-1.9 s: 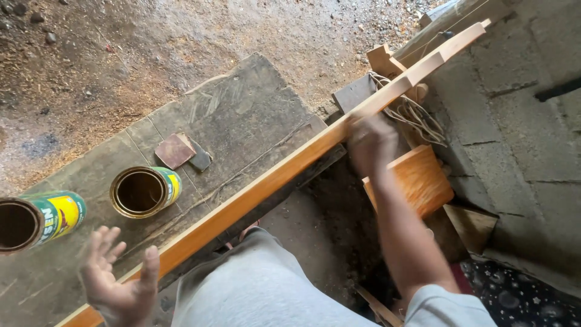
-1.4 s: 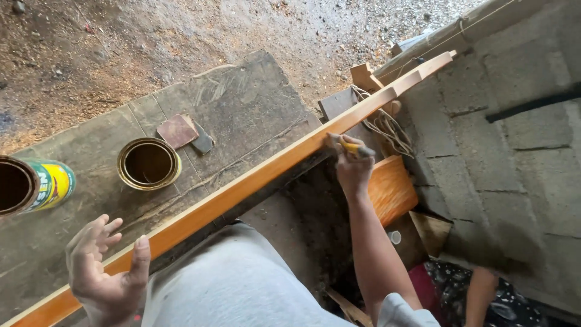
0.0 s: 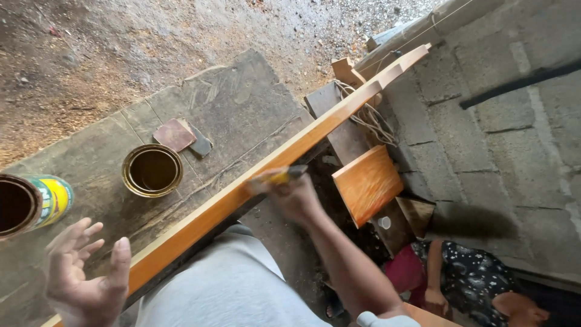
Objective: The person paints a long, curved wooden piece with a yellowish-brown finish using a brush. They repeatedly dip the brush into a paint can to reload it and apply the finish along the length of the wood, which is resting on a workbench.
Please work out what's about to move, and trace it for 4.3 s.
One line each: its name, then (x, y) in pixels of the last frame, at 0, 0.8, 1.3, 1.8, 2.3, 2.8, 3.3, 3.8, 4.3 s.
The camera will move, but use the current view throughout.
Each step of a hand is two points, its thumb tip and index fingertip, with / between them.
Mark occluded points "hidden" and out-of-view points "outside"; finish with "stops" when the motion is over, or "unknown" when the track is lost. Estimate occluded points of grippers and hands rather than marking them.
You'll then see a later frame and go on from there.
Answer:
paintbrush with yellow and black handle: (275, 178) (240, 203) (386, 99) (376, 103) (349, 127) (358, 102) (336, 100) (350, 101) (361, 110)
green and yellow paint can with gold rim: (153, 170) (153, 170) (155, 174) (179, 152) (244, 129) (286, 128) (292, 129) (303, 132) (284, 124)
left hand: (120, 240)/(84, 225) (153, 223)/(86, 191) (195, 189)/(130, 148) (225, 155)/(180, 132) (287, 141)/(248, 100) (316, 148)/(289, 101) (322, 148)/(295, 102) (327, 151)/(308, 104) (312, 140)/(291, 94)
right hand: (271, 182)/(265, 175) (234, 209)/(230, 202) (376, 99)/(375, 96) (367, 108)/(365, 110) (351, 124)/(346, 120) (343, 109)/(346, 98) (326, 108)/(324, 101) (347, 108)/(345, 107) (356, 115)/(353, 109)

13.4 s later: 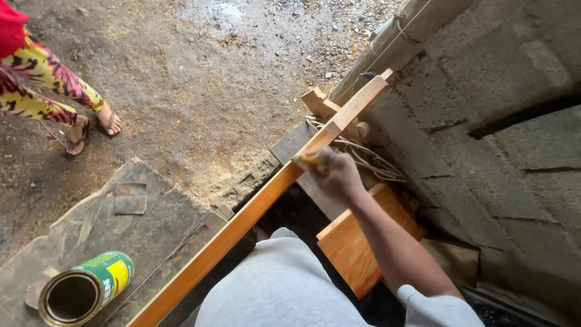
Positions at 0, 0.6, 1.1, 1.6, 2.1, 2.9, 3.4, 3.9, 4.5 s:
paintbrush with yellow and black handle: (311, 159) (309, 163) (337, 147) (324, 163) (333, 153) (337, 136) (338, 129) (325, 156) (330, 163)
right hand: (305, 165)/(305, 154) (314, 167)/(305, 158) (322, 156)/(323, 144) (329, 174)/(313, 154) (334, 148)/(328, 143) (325, 147)/(322, 136) (329, 138)/(328, 130) (332, 144)/(322, 141) (330, 156)/(327, 151)

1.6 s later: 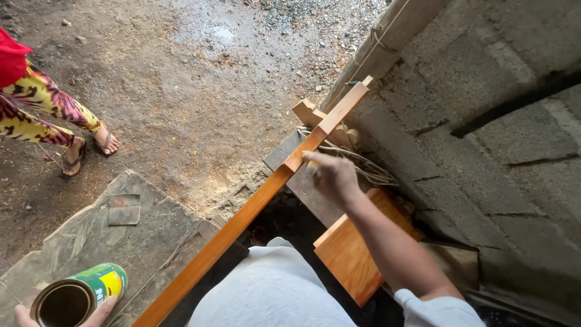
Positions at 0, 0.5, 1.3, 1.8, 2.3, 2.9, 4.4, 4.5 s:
paintbrush with yellow and black handle: (311, 163) (317, 152) (321, 136) (323, 130) (310, 156) (316, 163) (335, 178) (337, 175)
green and yellow paint can with gold rim: (78, 298) (79, 300) (81, 296) (80, 298) (79, 299) (79, 297) (86, 291) (88, 291)
left hand: (110, 291)/(32, 282) (113, 300)/(38, 294) (112, 298)/(29, 301) (113, 299)/(31, 301) (112, 301)/(29, 306) (114, 298)/(34, 298) (117, 295)/(41, 295) (118, 294)/(42, 293)
right hand: (317, 174)/(300, 156) (318, 147)/(313, 143) (310, 148)/(307, 138) (314, 139)/(313, 132) (316, 143)/(307, 142) (316, 155)/(313, 151) (319, 181)/(321, 172) (322, 178)/(325, 171)

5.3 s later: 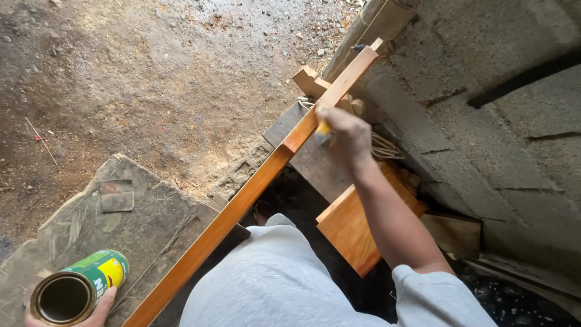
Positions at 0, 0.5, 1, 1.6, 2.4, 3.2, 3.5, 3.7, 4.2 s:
paintbrush with yellow and black handle: (322, 126) (339, 87) (328, 108) (331, 110) (335, 101) (334, 86) (147, 212) (135, 221) (181, 174)
green and yellow paint can with gold rim: hidden hidden (79, 292) (80, 291) (81, 290) (78, 279) (130, 237) (141, 233) (154, 230)
right hand: (317, 129)/(319, 118) (330, 94)/(329, 82) (323, 105)/(322, 100) (317, 120)/(315, 110) (325, 110)/(326, 102) (311, 93)/(320, 101) (141, 229)/(144, 213) (139, 234)/(144, 222) (178, 194)/(181, 185)

